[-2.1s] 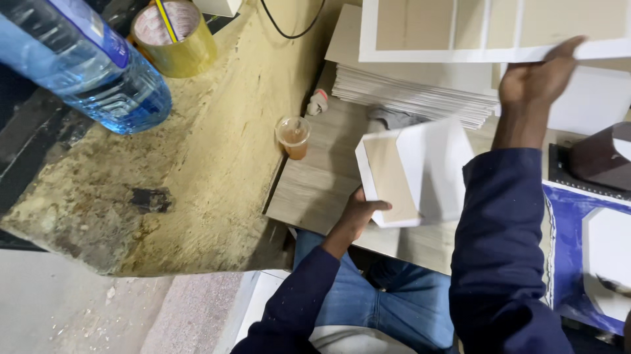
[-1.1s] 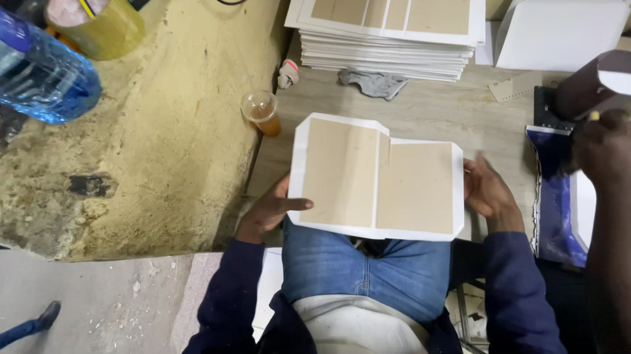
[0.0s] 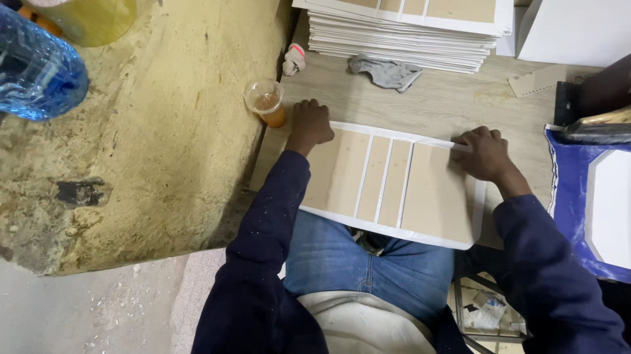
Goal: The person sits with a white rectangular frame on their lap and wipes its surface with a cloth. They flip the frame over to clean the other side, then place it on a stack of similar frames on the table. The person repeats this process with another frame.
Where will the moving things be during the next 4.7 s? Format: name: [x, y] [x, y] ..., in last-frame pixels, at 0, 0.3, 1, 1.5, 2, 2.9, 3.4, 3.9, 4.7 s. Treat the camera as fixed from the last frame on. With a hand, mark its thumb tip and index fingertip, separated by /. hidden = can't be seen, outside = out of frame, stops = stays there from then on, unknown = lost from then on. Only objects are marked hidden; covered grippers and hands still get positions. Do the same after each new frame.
grey cloth: [386, 73] [386, 73] [386, 73] [386, 73] [386, 73] [370, 134] [353, 118] [391, 131] [385, 68]
left hand: [329, 135]/[333, 125] [380, 151]/[372, 133] [379, 166]/[385, 150] [376, 158]/[380, 138] [355, 155]/[350, 133] [339, 150]/[343, 136] [339, 149]/[343, 135] [335, 149]/[341, 140] [336, 223]/[340, 238]
right hand: [455, 163]/[454, 146] [391, 164]/[411, 141] [390, 168]/[395, 150] [400, 170]/[413, 154] [406, 169]/[428, 163] [392, 155]/[390, 149] [366, 144]/[363, 139] [407, 158]/[404, 150] [367, 119]/[388, 91]

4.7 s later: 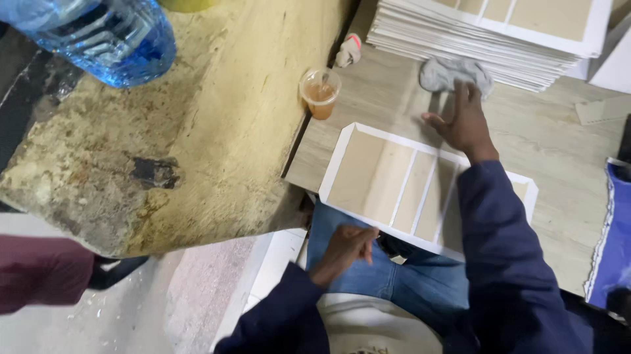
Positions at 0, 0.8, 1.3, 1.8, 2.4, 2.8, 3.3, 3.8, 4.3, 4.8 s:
white-bordered cardboard frame: [426, 194] [454, 228] [513, 195] [435, 192] [434, 192] [434, 195] [433, 197] [439, 199] [438, 202] [433, 199]
grey cloth: [455, 76] [485, 89] [485, 89] [485, 89] [485, 89] [485, 89] [485, 89] [486, 162] [511, 181] [455, 147]
left hand: [375, 230]/[374, 246] [407, 211]/[387, 181] [399, 164]/[392, 152] [435, 158]/[425, 137] [428, 167]/[440, 153] [417, 171]/[425, 151] [402, 159]/[401, 143] [407, 156]/[413, 148] [401, 156]/[411, 147] [400, 157]/[405, 140]
right hand: [421, 126]/[449, 100] [436, 176]/[433, 166] outside [440, 172]/[465, 155] [442, 181]/[461, 166] [462, 193]/[492, 167] [476, 169]/[496, 168] [477, 185]/[483, 177] [509, 195]/[512, 191] [446, 167]/[445, 160]

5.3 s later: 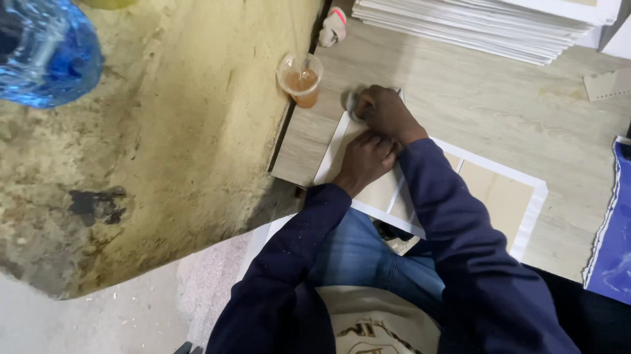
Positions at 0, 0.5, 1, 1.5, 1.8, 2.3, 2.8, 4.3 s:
white-bordered cardboard frame: [439, 182] [420, 187] [408, 221] [406, 202] [402, 206] [396, 211] [402, 211] [394, 211]
grey cloth: [355, 100] [455, 106] [459, 82] [459, 82] [459, 82] [459, 82] [459, 82] [408, 88]
left hand: [393, 157]/[389, 157] [327, 217]/[335, 226] [335, 163]/[333, 152] [387, 107]/[386, 99] [384, 108]/[383, 100] [362, 132]/[362, 121] [365, 133]/[369, 124] [389, 139]/[384, 124]
right hand: [360, 113]/[361, 113] [474, 101]/[482, 100] [444, 169]/[441, 158] [486, 121]/[485, 115] [486, 133]/[478, 129] [473, 135]/[467, 134] [480, 135]/[474, 134] [397, 99]/[395, 89]

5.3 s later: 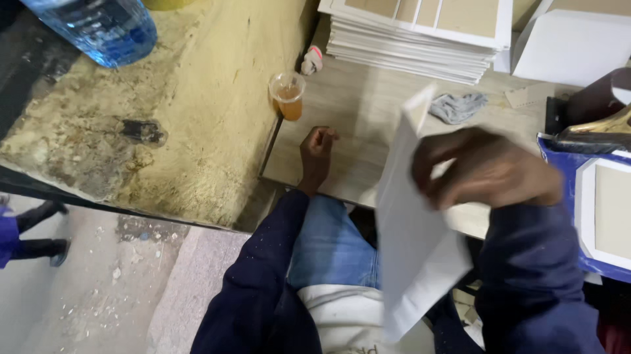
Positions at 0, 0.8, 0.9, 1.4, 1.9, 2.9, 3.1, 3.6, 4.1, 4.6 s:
white-bordered cardboard frame: [412, 226] [391, 208] [389, 207] [396, 208] [400, 209] [387, 199] [387, 205] [388, 202] [390, 202] [392, 211]
grey cloth: [456, 107] [456, 107] [456, 107] [456, 107] [456, 107] [456, 107] [456, 107] [456, 107] [464, 142] [514, 173]
left hand: [333, 132]/[337, 139] [350, 147]/[355, 141] [348, 144]/[353, 139] [368, 142]/[371, 136] [370, 142]/[374, 141] [371, 127]/[373, 125] [373, 146]/[373, 145] [376, 155]/[384, 130] [375, 149]/[380, 152] [373, 208]/[367, 198]
right hand: [449, 209]/[435, 210] [438, 149]/[440, 144] [441, 151]/[441, 143] [460, 157]/[455, 154] [470, 159]/[466, 160] [393, 153]/[407, 134] [379, 154]/[388, 144] [419, 136]/[422, 131] [439, 159]/[442, 160] [481, 183]/[487, 187]

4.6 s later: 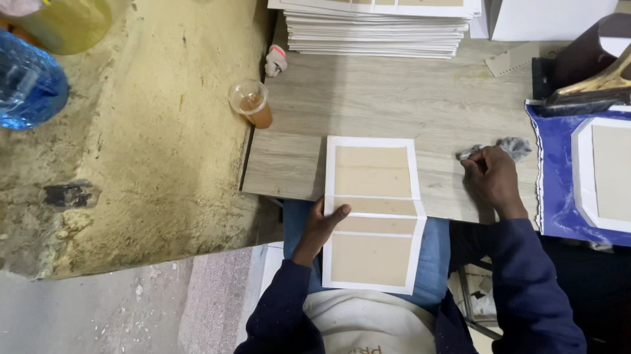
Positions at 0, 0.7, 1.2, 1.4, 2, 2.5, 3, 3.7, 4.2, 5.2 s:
white-bordered cardboard frame: [373, 214] [386, 151] [377, 143] stops
grey cloth: [501, 149] [500, 157] [422, 101] [404, 172] [385, 171] [380, 151] [387, 134] [468, 121] [448, 148] [309, 146]
left hand: [351, 216]/[347, 203] [380, 186]/[368, 146] [364, 155]/[337, 123] [363, 153]/[334, 122] [352, 150]/[337, 127] [343, 143]/[329, 125] [342, 146]/[327, 126] [342, 149]/[327, 127] [341, 148]/[325, 126] [399, 197]/[404, 165]
right hand: [465, 167]/[473, 170] [496, 159]/[502, 162] [400, 113]/[398, 116] [389, 179]/[387, 178] [373, 183]/[372, 188] [366, 167]/[363, 168] [386, 146]/[380, 136] [449, 124]/[442, 123] [452, 141]/[448, 143] [334, 179]/[329, 181]

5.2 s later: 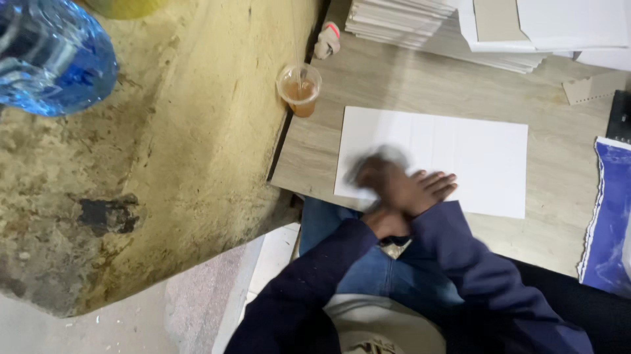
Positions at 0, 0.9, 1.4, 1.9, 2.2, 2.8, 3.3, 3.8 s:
white-bordered cardboard frame: [434, 160] [441, 165] [447, 160] [458, 102] [466, 61] outside outside outside
white-bordered cardboard frame: [547, 25] [547, 25] [547, 25] [538, 9] [442, 147] [405, 191] stops
grey cloth: [377, 165] [426, 152] [499, 72] stops
left hand: [448, 223]/[460, 190] [365, 143]/[365, 123] [463, 75]/[443, 75] [488, 52]/[472, 46] [402, 176]/[389, 160] [417, 106]/[408, 87] outside outside
right hand: [375, 187]/[368, 188] [390, 162]/[383, 162] [385, 239]/[390, 192] unknown

